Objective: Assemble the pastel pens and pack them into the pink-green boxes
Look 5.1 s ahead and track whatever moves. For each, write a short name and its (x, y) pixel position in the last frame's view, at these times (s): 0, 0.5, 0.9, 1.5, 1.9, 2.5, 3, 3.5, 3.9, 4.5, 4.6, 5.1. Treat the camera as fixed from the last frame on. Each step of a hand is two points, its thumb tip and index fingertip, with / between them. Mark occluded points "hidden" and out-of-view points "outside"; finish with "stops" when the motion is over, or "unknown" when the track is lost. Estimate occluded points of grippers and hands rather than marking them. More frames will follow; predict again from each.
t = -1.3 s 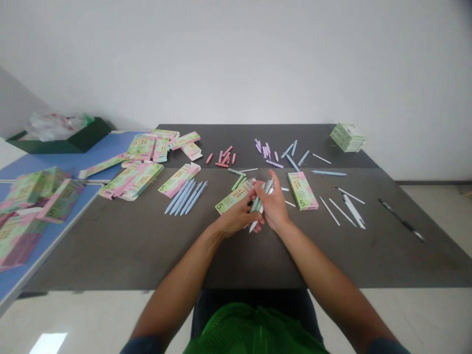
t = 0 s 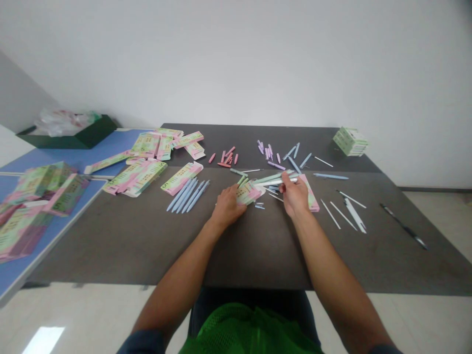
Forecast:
pink-green pen box: (245, 195) (241, 191) (244, 191) (249, 185) (250, 187) (235, 197) (233, 201) (233, 201) (237, 198) (244, 189) stops
single light blue pen: hidden hidden hidden hidden hidden hidden (203, 187) (252, 188) (270, 181) hidden hidden hidden
left hand: (243, 205)/(240, 186) (240, 204)/(243, 184) (240, 203)/(244, 183) (245, 203)/(243, 179) (246, 205)/(245, 181) (240, 205)/(239, 192) (202, 195)/(204, 195) (250, 195)/(249, 186) (246, 205)/(240, 194) (249, 199)/(244, 180) (249, 199)/(242, 175) (249, 201)/(248, 179)
right hand: (282, 171)/(286, 178) (281, 173)/(285, 178) (280, 174)/(284, 169) (263, 186)/(266, 169) (267, 183)/(261, 174) (257, 197)/(251, 196) (258, 195)/(252, 193) (264, 182)/(263, 181) (284, 174)/(285, 173) (261, 190)/(253, 180) (260, 193)/(250, 183) (258, 187)/(254, 183)

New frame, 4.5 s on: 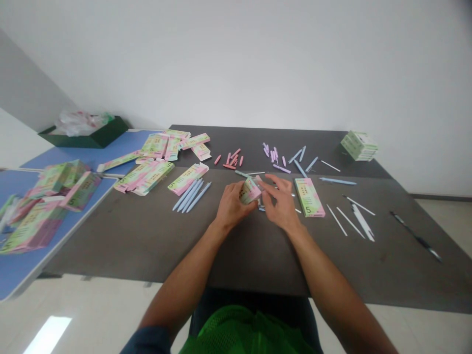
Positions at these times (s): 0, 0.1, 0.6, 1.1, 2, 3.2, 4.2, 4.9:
pink-green pen box: (249, 191) (249, 191) (251, 193) (252, 198) (250, 210) (312, 194) stops
bunch of light blue pens: (191, 196) (191, 196) (191, 196) (191, 196) (191, 196) (191, 196) (188, 197) (206, 195)
left hand: (254, 202)/(249, 182) (254, 201)/(247, 177) (254, 204)/(253, 181) (255, 208)/(254, 185) (259, 196)/(248, 183) (299, 206)/(304, 194) (201, 201)/(194, 194) (207, 202)/(206, 195)
right hand: (265, 193)/(258, 183) (264, 196)/(255, 185) (262, 190)/(259, 185) (262, 191)/(262, 186) (259, 193)/(256, 194) (316, 198)/(315, 188) (229, 197)/(224, 192) (232, 198)/(228, 195)

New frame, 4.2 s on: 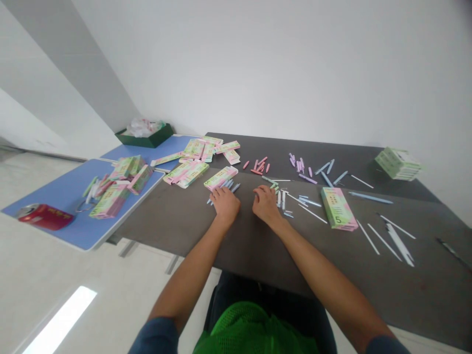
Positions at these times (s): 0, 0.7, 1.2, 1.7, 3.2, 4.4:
bunch of light blue pens: (224, 192) (238, 192) (267, 199) (263, 201) (304, 190) (298, 192)
pink-green pen box: (221, 177) (221, 177) (221, 177) (219, 177) (258, 198) (264, 201)
left hand: (232, 197)/(226, 191) (237, 199)/(236, 193) (261, 209)/(267, 198) (234, 176)/(231, 165) (263, 206)/(277, 189) (267, 210)/(279, 185)
right hand: (257, 197)/(253, 192) (260, 198)/(256, 195) (262, 189)/(268, 197) (267, 189)/(272, 194) (313, 181)/(316, 186) (302, 186)/(306, 187)

